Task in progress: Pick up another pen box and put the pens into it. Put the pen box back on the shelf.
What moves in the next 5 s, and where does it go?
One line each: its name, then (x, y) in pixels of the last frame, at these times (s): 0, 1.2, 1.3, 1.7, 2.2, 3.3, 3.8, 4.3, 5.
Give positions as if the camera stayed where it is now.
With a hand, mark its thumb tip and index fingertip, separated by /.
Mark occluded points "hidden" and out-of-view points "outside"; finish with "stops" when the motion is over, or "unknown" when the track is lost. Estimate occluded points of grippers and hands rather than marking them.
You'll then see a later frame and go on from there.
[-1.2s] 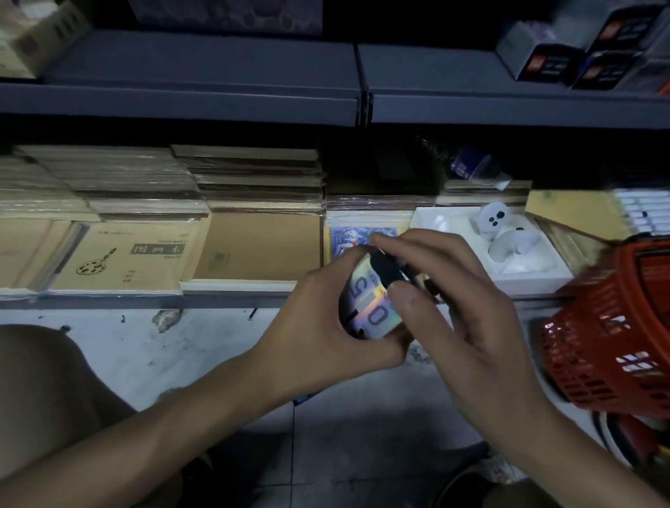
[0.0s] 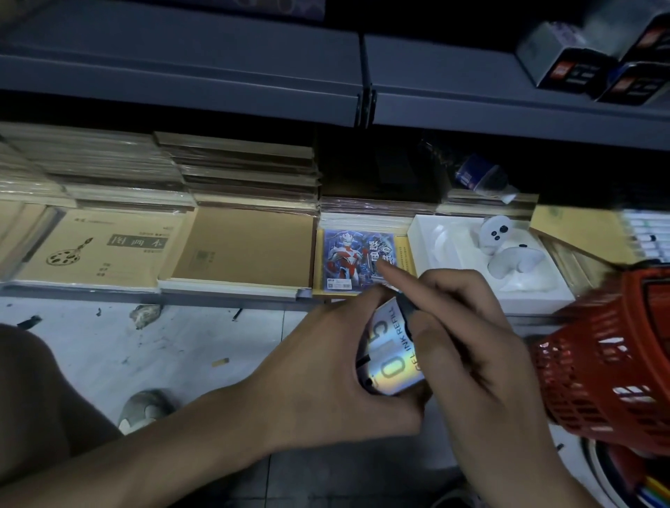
blue and silver holographic pen box: (389, 348) (383, 370) (397, 359) (469, 252) outside outside outside stops
left hand: (409, 379)/(410, 325) (477, 292)/(453, 238) (479, 263)/(472, 226) (485, 109)/(456, 147) (641, 148)/(572, 143) outside outside outside outside
right hand: (421, 327)/(379, 268) (461, 270)/(430, 242) (480, 270)/(476, 220) (497, 315)/(503, 277) outside outside outside outside outside

